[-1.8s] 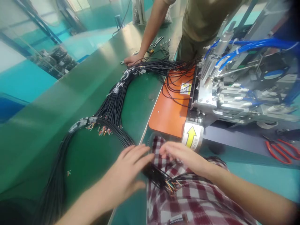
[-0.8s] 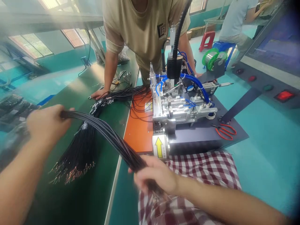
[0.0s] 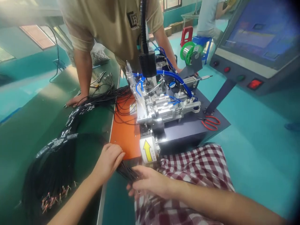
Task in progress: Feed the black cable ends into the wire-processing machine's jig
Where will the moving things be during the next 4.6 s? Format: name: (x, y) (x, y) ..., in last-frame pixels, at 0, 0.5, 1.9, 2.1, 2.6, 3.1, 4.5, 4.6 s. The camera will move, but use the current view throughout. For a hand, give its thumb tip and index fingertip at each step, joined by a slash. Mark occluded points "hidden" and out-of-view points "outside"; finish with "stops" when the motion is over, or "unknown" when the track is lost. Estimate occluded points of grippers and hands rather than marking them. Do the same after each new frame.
bundle of black cables with white labels: (63, 139) (65, 136) (85, 127) stops
left hand: (123, 153)/(123, 158) (135, 158)/(137, 158) (142, 136)/(143, 137) (141, 136)/(142, 137) (143, 137)/(143, 139) (143, 137)/(143, 139) (141, 139)/(141, 142) (142, 140)/(142, 143)
right hand: (129, 191)/(128, 175) (158, 175)/(158, 170) (144, 136)/(145, 138) (145, 138)/(145, 141) (144, 133)/(146, 135) (139, 136)/(145, 137) (141, 138)/(144, 138) (141, 138)/(145, 139)

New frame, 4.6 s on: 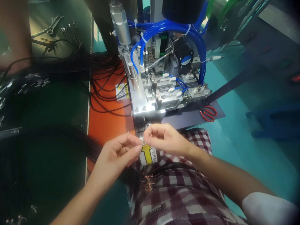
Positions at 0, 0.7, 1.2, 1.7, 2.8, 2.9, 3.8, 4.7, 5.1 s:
single black cable: (141, 144) (142, 134) (145, 133) (139, 131) (137, 130) (137, 130) (142, 133) stops
left hand: (143, 145)/(140, 147) (143, 131)/(140, 139) (147, 130)/(143, 138) (142, 129)/(138, 139) (138, 129)/(136, 134) (139, 130)/(137, 134) (144, 133)/(141, 141) (146, 134)/(142, 141) (147, 134)/(142, 142)
right hand: (142, 143)/(146, 144) (146, 134)/(148, 135) (147, 133)/(149, 136) (142, 133)/(144, 135) (138, 132)/(141, 133) (139, 132)/(141, 134) (143, 134)/(145, 135) (147, 132)/(149, 137) (147, 134)/(150, 138)

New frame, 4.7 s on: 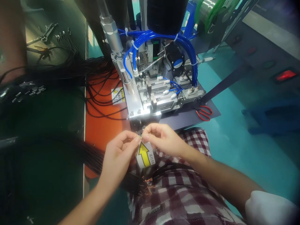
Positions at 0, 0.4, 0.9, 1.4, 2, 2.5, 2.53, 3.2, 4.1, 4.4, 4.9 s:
single black cable: (140, 137) (140, 136) (144, 130) (147, 128) stops
left hand: (141, 137)/(138, 145) (143, 137)/(139, 146) (143, 134)/(144, 133) (139, 135)/(146, 132) (137, 134)/(144, 129) stops
right hand: (142, 135)/(145, 140) (143, 137)/(146, 140) (148, 127)/(154, 131) (149, 125)/(154, 130) (148, 125)/(152, 130) stops

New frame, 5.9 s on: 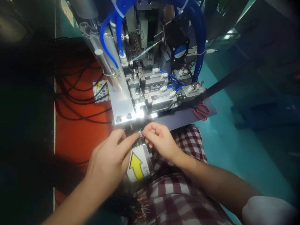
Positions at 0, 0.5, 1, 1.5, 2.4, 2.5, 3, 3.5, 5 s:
single black cable: (140, 133) (140, 134) (140, 134) (140, 134) (140, 134) (139, 134) (139, 133) (138, 134) (133, 137)
left hand: (130, 143)/(137, 134) (130, 142)/(137, 135) (129, 143)/(137, 135) (129, 142)/(137, 135) (129, 143)/(137, 136) (130, 143)/(137, 135) (130, 142)/(137, 135) (130, 142)/(136, 136) (120, 144)/(129, 139)
right hand: (142, 131)/(145, 136) (143, 138)/(145, 141) (143, 134)/(146, 136) (145, 132)/(145, 134) (145, 129)/(147, 134) (144, 129)/(146, 133) (141, 127)/(143, 133) (141, 128)/(145, 135) (142, 129)/(146, 138)

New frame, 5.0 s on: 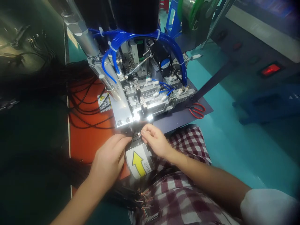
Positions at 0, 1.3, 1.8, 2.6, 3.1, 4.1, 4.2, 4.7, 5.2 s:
single black cable: (133, 137) (112, 151) (99, 129) stops
single black cable: hidden hidden hidden hidden hidden (140, 154) (141, 151) (138, 156) (128, 156)
left hand: (123, 144)/(131, 140) (94, 167)/(107, 154) (88, 153)/(97, 140) (104, 147)/(100, 129) (87, 157)/(90, 137) (138, 161)/(140, 150) (141, 156)/(145, 152) (139, 160)/(140, 161) (131, 156)/(122, 179)
right hand: (141, 131)/(145, 138) (163, 137)/(163, 144) (164, 156)/(169, 161) unknown

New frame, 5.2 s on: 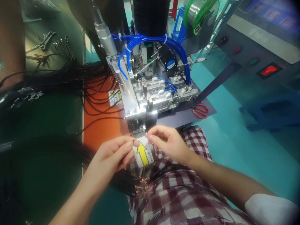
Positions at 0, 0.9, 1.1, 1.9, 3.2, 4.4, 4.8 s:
single black cable: (134, 141) (141, 141) (138, 141) (137, 140) (138, 141) (139, 139) (140, 135)
left hand: (137, 140)/(129, 160) (142, 143)/(140, 140) (139, 139)/(137, 142) (138, 138)/(137, 142) (140, 140)/(137, 143) (141, 138)/(139, 144) (140, 134)/(139, 140)
right hand: (148, 137)/(148, 139) (138, 144)/(146, 146) (137, 145)/(143, 146) (139, 141)/(143, 141) (139, 142)/(143, 142) (142, 135)/(146, 138) (140, 137)/(145, 137)

